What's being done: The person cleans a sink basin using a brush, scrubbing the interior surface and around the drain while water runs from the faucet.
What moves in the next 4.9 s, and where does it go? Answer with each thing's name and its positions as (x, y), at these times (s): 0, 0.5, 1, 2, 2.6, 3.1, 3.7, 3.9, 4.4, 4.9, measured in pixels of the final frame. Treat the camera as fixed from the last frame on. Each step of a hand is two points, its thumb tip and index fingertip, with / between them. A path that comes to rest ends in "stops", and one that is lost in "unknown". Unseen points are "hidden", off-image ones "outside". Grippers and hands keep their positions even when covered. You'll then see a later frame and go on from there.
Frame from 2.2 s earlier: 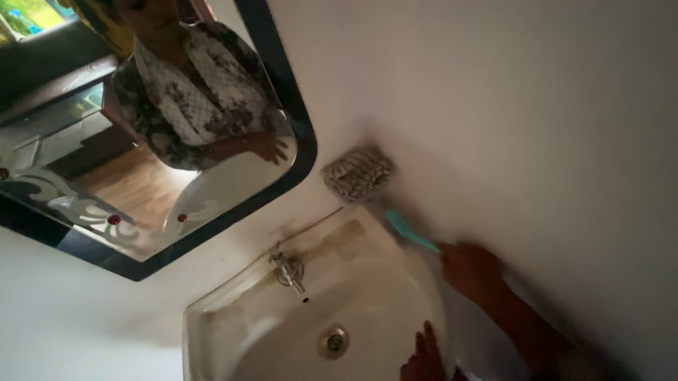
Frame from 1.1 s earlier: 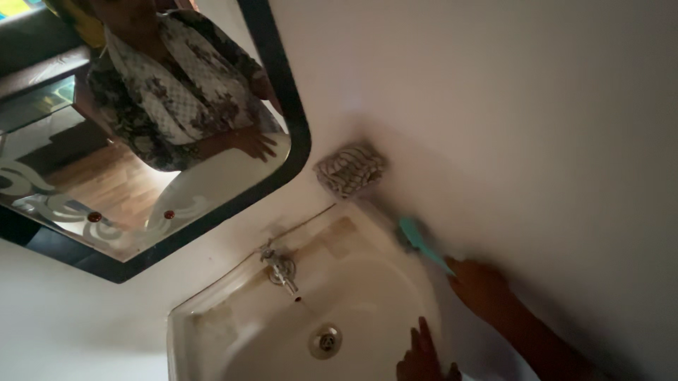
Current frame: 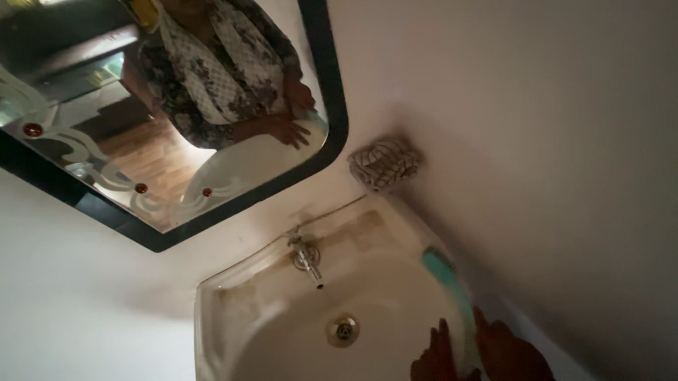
teal scrub brush: (451, 284) (400, 229) (394, 217) (419, 254) (383, 230) (364, 226) (334, 244) (356, 234) (328, 253) (353, 242)
left hand: (461, 363)/(435, 318) (469, 367)/(431, 315) (461, 366)/(427, 315) (467, 370)/(430, 317) (459, 369)/(430, 318) (466, 361)/(434, 313) (358, 289)/(322, 264) (311, 248)/(270, 234) (302, 240)/(282, 221) (302, 238)/(285, 218)
right hand: (478, 339)/(475, 308) (420, 272)/(424, 249) (411, 249)/(408, 227) (447, 291)/(445, 269) (402, 253)/(406, 245) (383, 248)/(385, 245) (370, 261)/(370, 256) (374, 260)/(375, 255) (357, 278)/(355, 272) (368, 269)/(369, 256)

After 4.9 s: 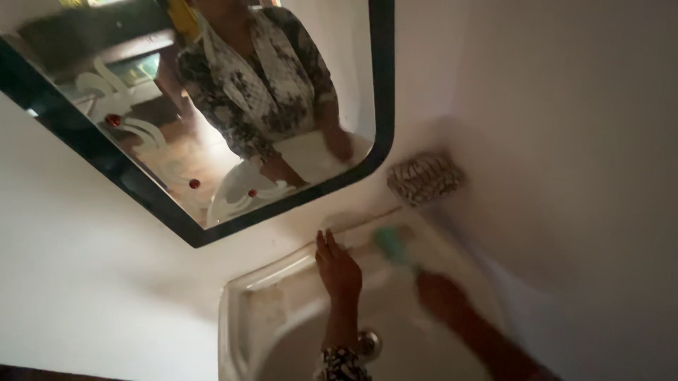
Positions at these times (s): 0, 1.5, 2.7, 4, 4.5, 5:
teal scrub brush: (397, 254) (361, 270) (405, 249) (418, 251) (404, 257) (389, 263)
left hand: (345, 251)/(328, 232) (332, 251)/(330, 254) (332, 252)/(335, 251) (330, 247)/(331, 249) stops
right hand: (416, 281)/(415, 268) (396, 297)/(392, 281) (425, 280)/(423, 263) (436, 290)/(436, 270) (427, 300)/(425, 276) (414, 304)/(409, 278)

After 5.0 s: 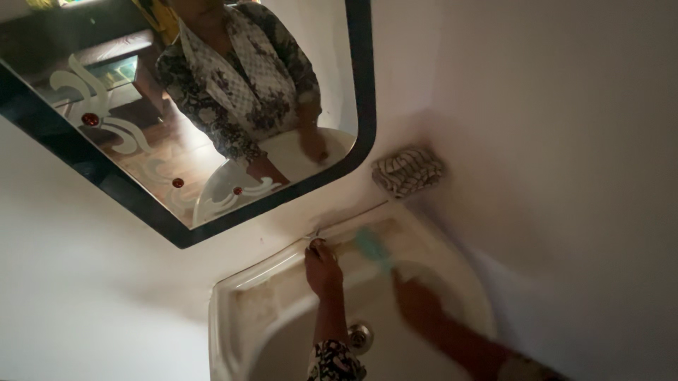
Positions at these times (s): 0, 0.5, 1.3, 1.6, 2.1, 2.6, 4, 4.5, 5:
teal scrub brush: (377, 254) (358, 262) (406, 238) (398, 235) (405, 227) (406, 233) (383, 250) (352, 269) (353, 263)
right hand: (402, 293)/(397, 268) (392, 297)/(390, 279) (426, 272)/(424, 254) (418, 267)/(418, 254) (423, 258)/(426, 252) (427, 266)/(434, 265) (413, 275)/(418, 275) (385, 289)/(386, 285) (385, 282)/(385, 274)

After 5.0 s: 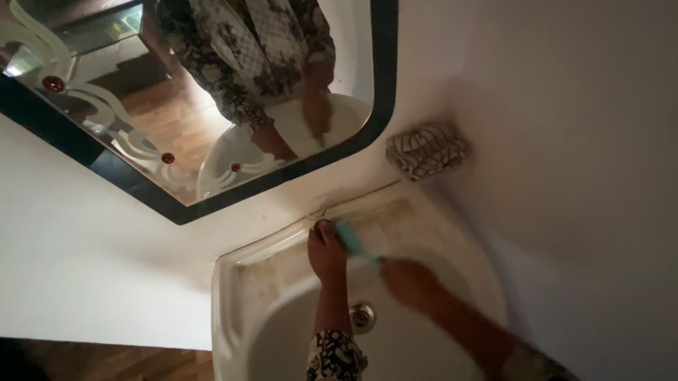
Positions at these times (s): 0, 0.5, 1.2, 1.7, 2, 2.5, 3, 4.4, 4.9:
teal scrub brush: (356, 246) (390, 223) (353, 238) (397, 219) (351, 249) (352, 245) (359, 240) (386, 225) (400, 222)
left hand: (325, 222)/(330, 228) (322, 223)/(325, 222) (320, 221)/(324, 224) (324, 219)/(327, 221) (325, 217)/(327, 219) (323, 218)/(326, 220) (320, 220)/(324, 218) (321, 216)/(323, 215) (319, 213)/(321, 214)
right hand: (386, 271)/(387, 263) (395, 261)/(395, 245) (380, 272)/(376, 256) (406, 258)/(406, 242) (378, 292)/(375, 274) (382, 283)/(380, 264) (393, 271)/(393, 253) (407, 261)/(411, 251) (411, 256)/(413, 247)

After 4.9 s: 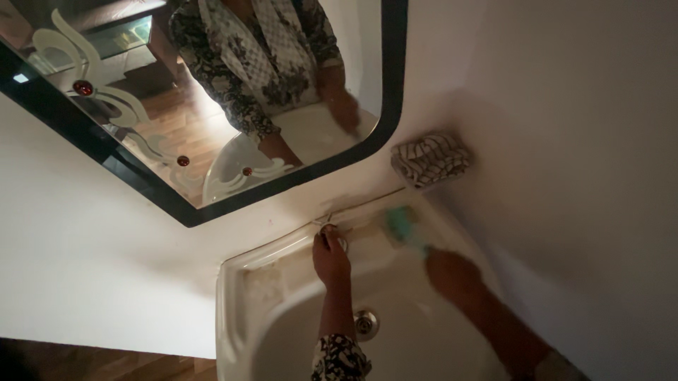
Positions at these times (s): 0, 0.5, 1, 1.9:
teal scrub brush: (408, 233) (402, 233) (420, 228) (435, 235)
right hand: (422, 265)/(423, 257) (424, 273)/(425, 250) (423, 272)/(428, 267) (459, 265)/(459, 253)

